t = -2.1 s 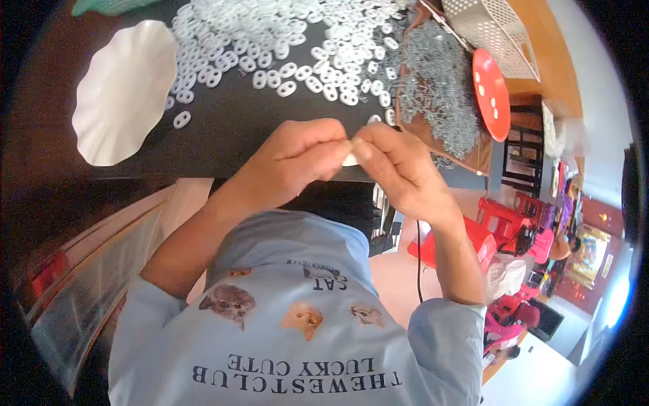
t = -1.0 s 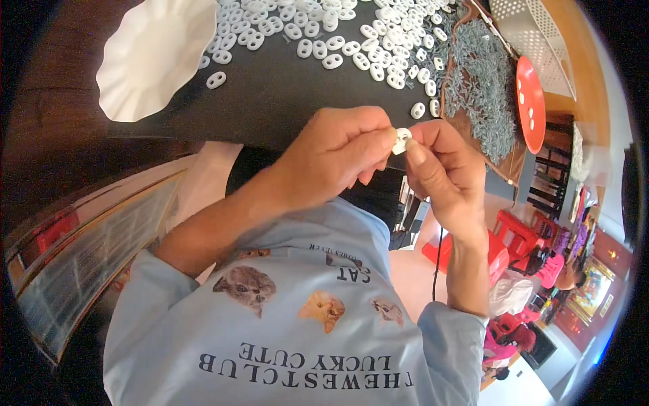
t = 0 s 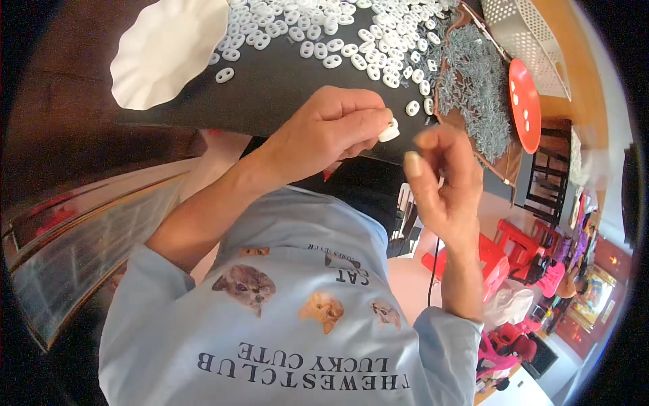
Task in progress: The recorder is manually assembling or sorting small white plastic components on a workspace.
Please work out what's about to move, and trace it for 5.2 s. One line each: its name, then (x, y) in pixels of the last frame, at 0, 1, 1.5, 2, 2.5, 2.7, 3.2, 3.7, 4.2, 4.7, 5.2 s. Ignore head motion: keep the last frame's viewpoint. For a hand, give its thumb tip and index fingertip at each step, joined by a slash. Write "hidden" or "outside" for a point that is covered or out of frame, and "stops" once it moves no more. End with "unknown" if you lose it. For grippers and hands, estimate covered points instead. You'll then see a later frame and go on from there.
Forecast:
white two-hole cord lock: (389, 131) (403, 146) (412, 154) (535, 106) (523, 103) stops
left hand: (385, 116)/(367, 143) (404, 134)/(372, 155) (425, 135)/(401, 158) (403, 129)/(380, 142) (391, 125)/(372, 135) (396, 127)/(374, 137) (401, 130)/(382, 134) (399, 131)/(379, 135) (353, 80)/(360, 102) (331, 58)/(337, 84) (392, 105)/(389, 133)
right hand: (402, 160)/(418, 147) (424, 156)/(414, 156) (426, 155)/(423, 162) (545, 109)/(537, 117) (482, 78)/(482, 68) (406, 31)/(397, 13) (367, 22)/(348, 7) (358, 18)/(363, 12) (377, 29)/(377, 28) (377, 75)/(381, 80) (407, 116)/(399, 123)

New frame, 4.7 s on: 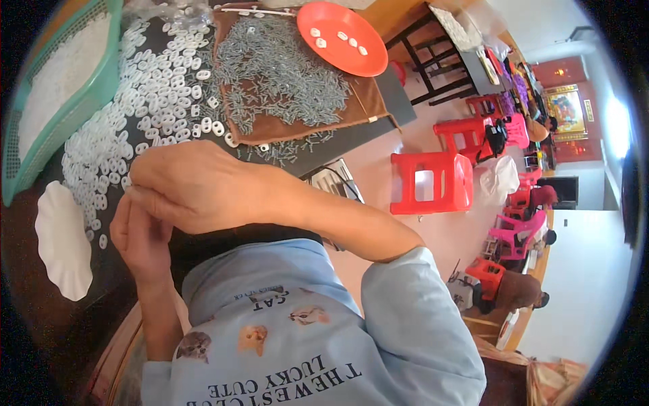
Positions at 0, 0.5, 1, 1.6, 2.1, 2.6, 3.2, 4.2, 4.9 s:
small white cord lock plunger: (127, 183) hidden hidden (218, 191) (215, 187) (218, 190) (215, 193) (211, 193) (203, 165)
left hand: (130, 193)/(148, 205) (171, 201)/(191, 215) (196, 215)/(211, 218) (215, 202)/(217, 204) (208, 194)/(213, 202) (213, 197)/(213, 201) (209, 198)/(210, 204) (201, 200)/(208, 206) (191, 172)/(211, 156)
right hand: (143, 197)/(154, 190) (183, 200)/(189, 203) (191, 205)/(199, 197) (224, 169)/(219, 165) (279, 83)/(266, 75) (272, 82)/(262, 76) (264, 59)/(265, 55) (260, 49)/(264, 44) (226, 147)/(221, 144)

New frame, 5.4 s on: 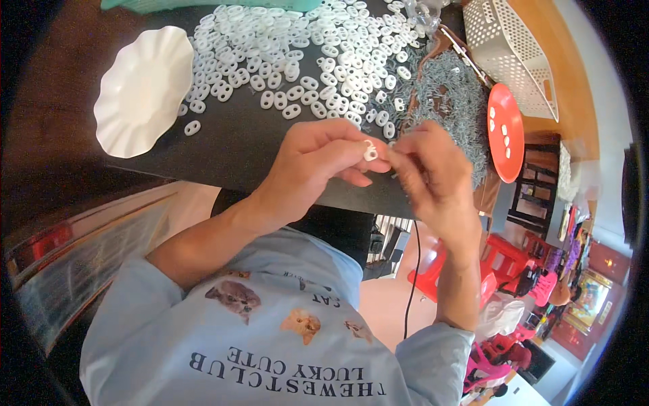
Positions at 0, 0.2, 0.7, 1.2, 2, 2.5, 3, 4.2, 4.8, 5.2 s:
small white cord lock plunger: (370, 151) (400, 137) (404, 142) (392, 163) (361, 164) (330, 160) (326, 158) (332, 145) stops
small metal coil spring: (391, 145) (394, 147) (402, 152) (410, 157) (369, 155) (351, 152) (331, 150) (342, 141) stops
white oval two-hole cord lock shell: hidden hidden hidden hidden hidden hidden hidden (363, 120) (353, 142) (351, 139)
left hand: (362, 140)/(380, 148) (390, 132)/(406, 141) (399, 144)/(397, 160) (386, 158)/(384, 178) (355, 161)/(355, 178) (327, 157)/(329, 173) (319, 153)/(321, 172) (323, 145)/(330, 160) stops
right hand: (400, 153)/(404, 148) (444, 123)/(445, 129) (444, 131)/(441, 140) (419, 157)/(424, 162) (377, 161)/(382, 166) (347, 154)/(354, 162) (337, 151)/(347, 158) (365, 119)/(371, 130) (358, 137)/(362, 150) (355, 134)/(359, 147)

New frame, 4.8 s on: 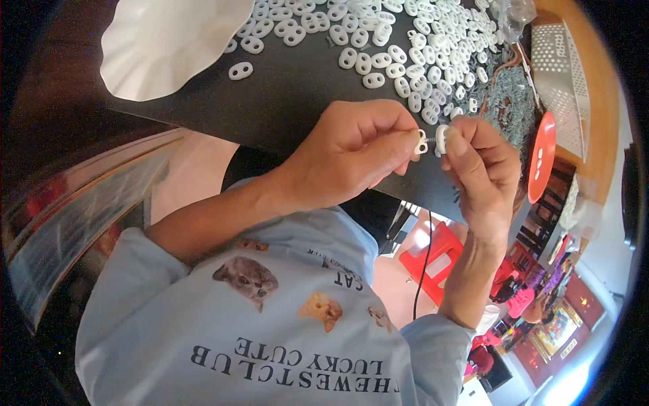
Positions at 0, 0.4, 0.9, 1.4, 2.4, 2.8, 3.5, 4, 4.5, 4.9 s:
small white cord lock plunger: (421, 142) (421, 142) (421, 142) (421, 142) (421, 151) (422, 154) (422, 153) (398, 145) (418, 170) (421, 171)
white oval two-hole cord lock shell: (442, 140) (441, 136) (439, 138) (432, 137) (431, 144) (436, 149) (432, 149) (409, 144) (429, 165) (429, 166)
left hand: (414, 141)/(413, 156) (414, 140)/(412, 157) (414, 139)/(412, 157) (413, 140)/(411, 158) (414, 145)/(412, 162) (415, 150)/(411, 166) (414, 148)/(410, 165) (385, 127)/(399, 140) (417, 151)/(414, 164) (421, 156)/(414, 169)
right hand: (451, 138)/(447, 151) (449, 134)/(446, 148) (446, 134)/(450, 149) (440, 135)/(442, 149) (441, 144)/(440, 154) (446, 146)/(446, 156) (440, 148)/(441, 158) (404, 167)/(437, 159) (418, 179)/(435, 158) (418, 177)/(431, 157)

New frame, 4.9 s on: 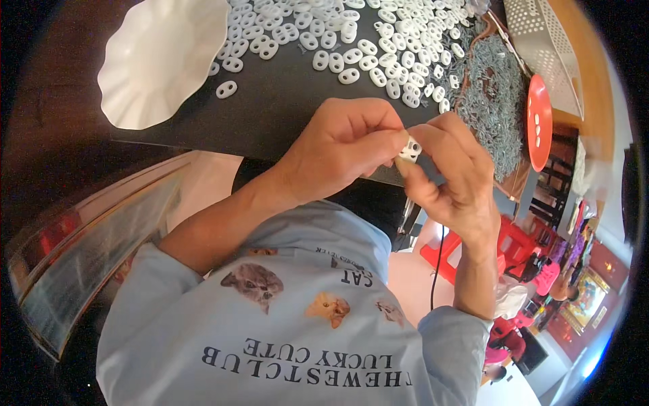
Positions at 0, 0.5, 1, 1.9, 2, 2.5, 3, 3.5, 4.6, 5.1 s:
small white cord lock plunger: (407, 153) (404, 153) (404, 156) (406, 160) (407, 160) (406, 154) (407, 151) (405, 148) (404, 170) hidden
white oval two-hole cord lock shell: (414, 147) (410, 149) (402, 155) (410, 164) (411, 164) (412, 156) (414, 152) (414, 144) (409, 170) (409, 178)
left hand: (402, 138)/(399, 152) (402, 139)/(397, 156) (390, 142)/(386, 158) (400, 151)/(390, 165) (401, 152)/(391, 168) (397, 162)/(397, 160) (408, 145)/(398, 164) (398, 138)/(393, 151) (403, 163)/(384, 174) (409, 168)/(390, 176)
right hand: (406, 160)/(414, 137) (393, 166)/(413, 133) (384, 165)/(404, 147) (423, 153)/(419, 160) (421, 154)/(417, 162) (427, 148)/(427, 156) (400, 168)/(419, 149) (408, 166)/(413, 164) (391, 179)/(410, 161) (423, 165)/(417, 168)

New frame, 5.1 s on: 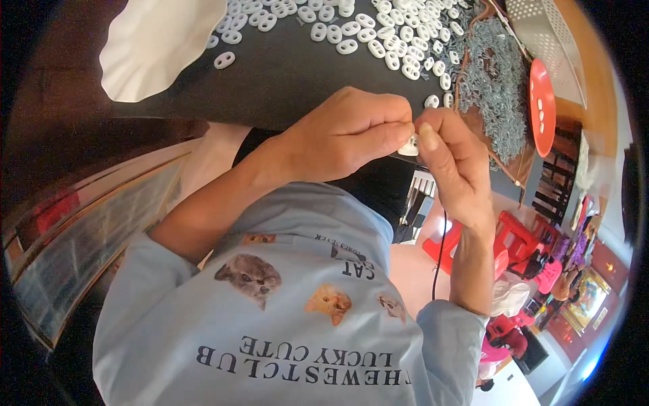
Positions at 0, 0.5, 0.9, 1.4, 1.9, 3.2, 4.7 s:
white oval two-hole cord lock shell: (410, 146) (545, 107) hidden hidden hidden hidden hidden
left hand: (408, 133)/(389, 145) (400, 142)/(376, 149) (399, 140)/(377, 146) (404, 146)/(386, 147) (408, 154)/(388, 149) (407, 159)/(388, 152) (417, 108)/(418, 105)
right hand: (424, 132)/(417, 138) (555, 107)/(546, 114) (540, 92)/(534, 96) (418, 17)/outside (415, 10)/outside outside (433, 94)/(428, 66)

